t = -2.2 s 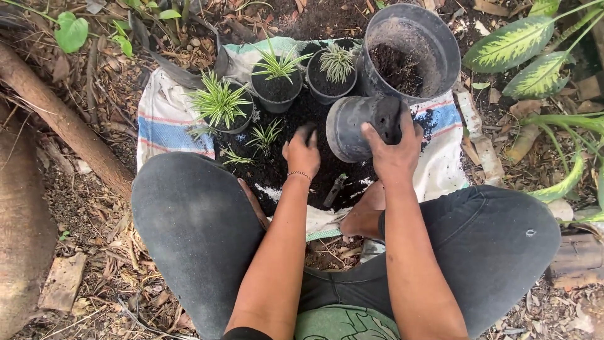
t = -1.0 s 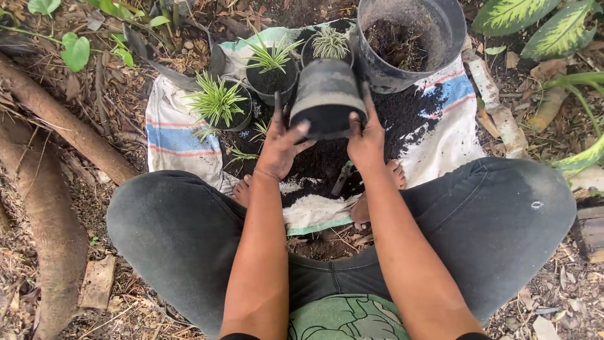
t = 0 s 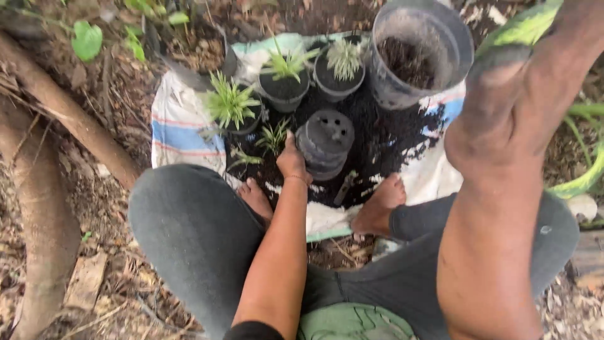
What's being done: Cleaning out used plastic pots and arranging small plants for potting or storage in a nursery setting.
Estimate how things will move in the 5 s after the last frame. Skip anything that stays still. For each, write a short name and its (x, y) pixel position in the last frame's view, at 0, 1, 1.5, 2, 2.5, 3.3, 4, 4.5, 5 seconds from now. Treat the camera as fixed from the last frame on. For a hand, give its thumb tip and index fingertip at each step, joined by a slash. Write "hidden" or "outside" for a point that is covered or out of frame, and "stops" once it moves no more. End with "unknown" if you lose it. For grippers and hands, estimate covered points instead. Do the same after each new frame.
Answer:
small empty dark plastic pot: (324, 144) (313, 158) (310, 159) (313, 157) (305, 164) (323, 167) (319, 157) (310, 148) (310, 153)
left hand: (286, 131)/(303, 139) (282, 148)/(290, 157) (284, 150)/(288, 158) (287, 145)/(281, 158) (284, 148)/(286, 159) (296, 136)/(297, 145) (288, 133)/(293, 138) (275, 143)/(284, 150) (275, 146)/(287, 156)
right hand: (476, 79)/(513, 4) (311, 170)/(326, 146) (315, 172)/(331, 150) (317, 175)/(332, 155) (317, 174)/(324, 154) (334, 149)/(333, 138) (353, 137)/(353, 136) (319, 162)/(329, 136) (319, 166)/(329, 153)

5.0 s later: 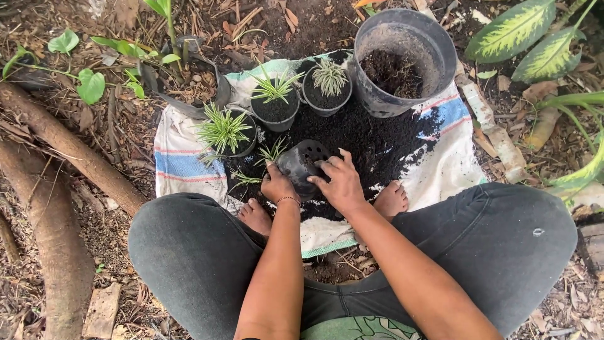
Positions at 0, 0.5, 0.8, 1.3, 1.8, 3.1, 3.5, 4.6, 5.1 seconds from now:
small empty dark plastic pot: (302, 166) (295, 166) (297, 166) (302, 165) (326, 160) (308, 166) (307, 163) (321, 168) (319, 166)
left hand: (268, 163)/(281, 171) (261, 165)/(267, 170) (264, 162)/(271, 166) (268, 159)/(276, 163) (335, 184)/(333, 183) (284, 144)/(295, 152) (282, 149)/(290, 154) (293, 148)/(301, 157) (279, 155)/(286, 160)
right hand: (311, 177)/(319, 164) (338, 154)/(343, 148) (319, 168)/(327, 154) (350, 144)/(349, 166) (337, 171)/(341, 176) (303, 157)/(315, 123) (309, 148)/(323, 117) (340, 129)/(360, 104) (338, 118)/(378, 75)

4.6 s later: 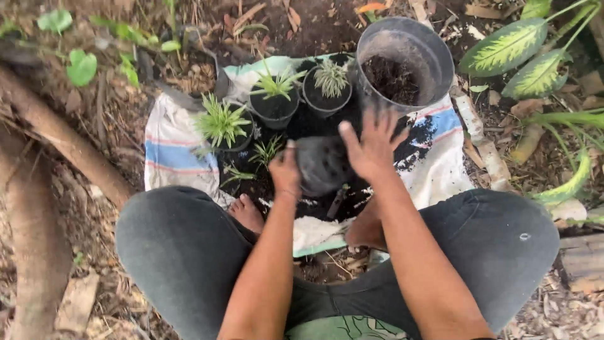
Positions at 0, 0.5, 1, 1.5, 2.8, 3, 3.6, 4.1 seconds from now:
small empty dark plastic pot: (322, 165) (320, 163) (304, 155) (308, 155) (305, 182) (296, 178) (289, 172) (304, 177)
small green garden trowel: (343, 191) (343, 191) (343, 191) (343, 191) (352, 188) (367, 171) (353, 193) (336, 185)
left hand: (295, 144)/(302, 153) (281, 149)/(286, 156) (276, 149)/(282, 154) (273, 141)/(277, 141) (290, 186)/(281, 176) (278, 183)/(273, 183) (284, 179)/(264, 177) (301, 179)/(281, 168)
right hand: (346, 128)/(367, 105) (348, 117)/(389, 77) (359, 116)/(401, 84) (376, 110)/(377, 109) (343, 193)/(350, 201) (361, 180)/(372, 190) (347, 203)/(355, 210) (331, 198)/(338, 202)

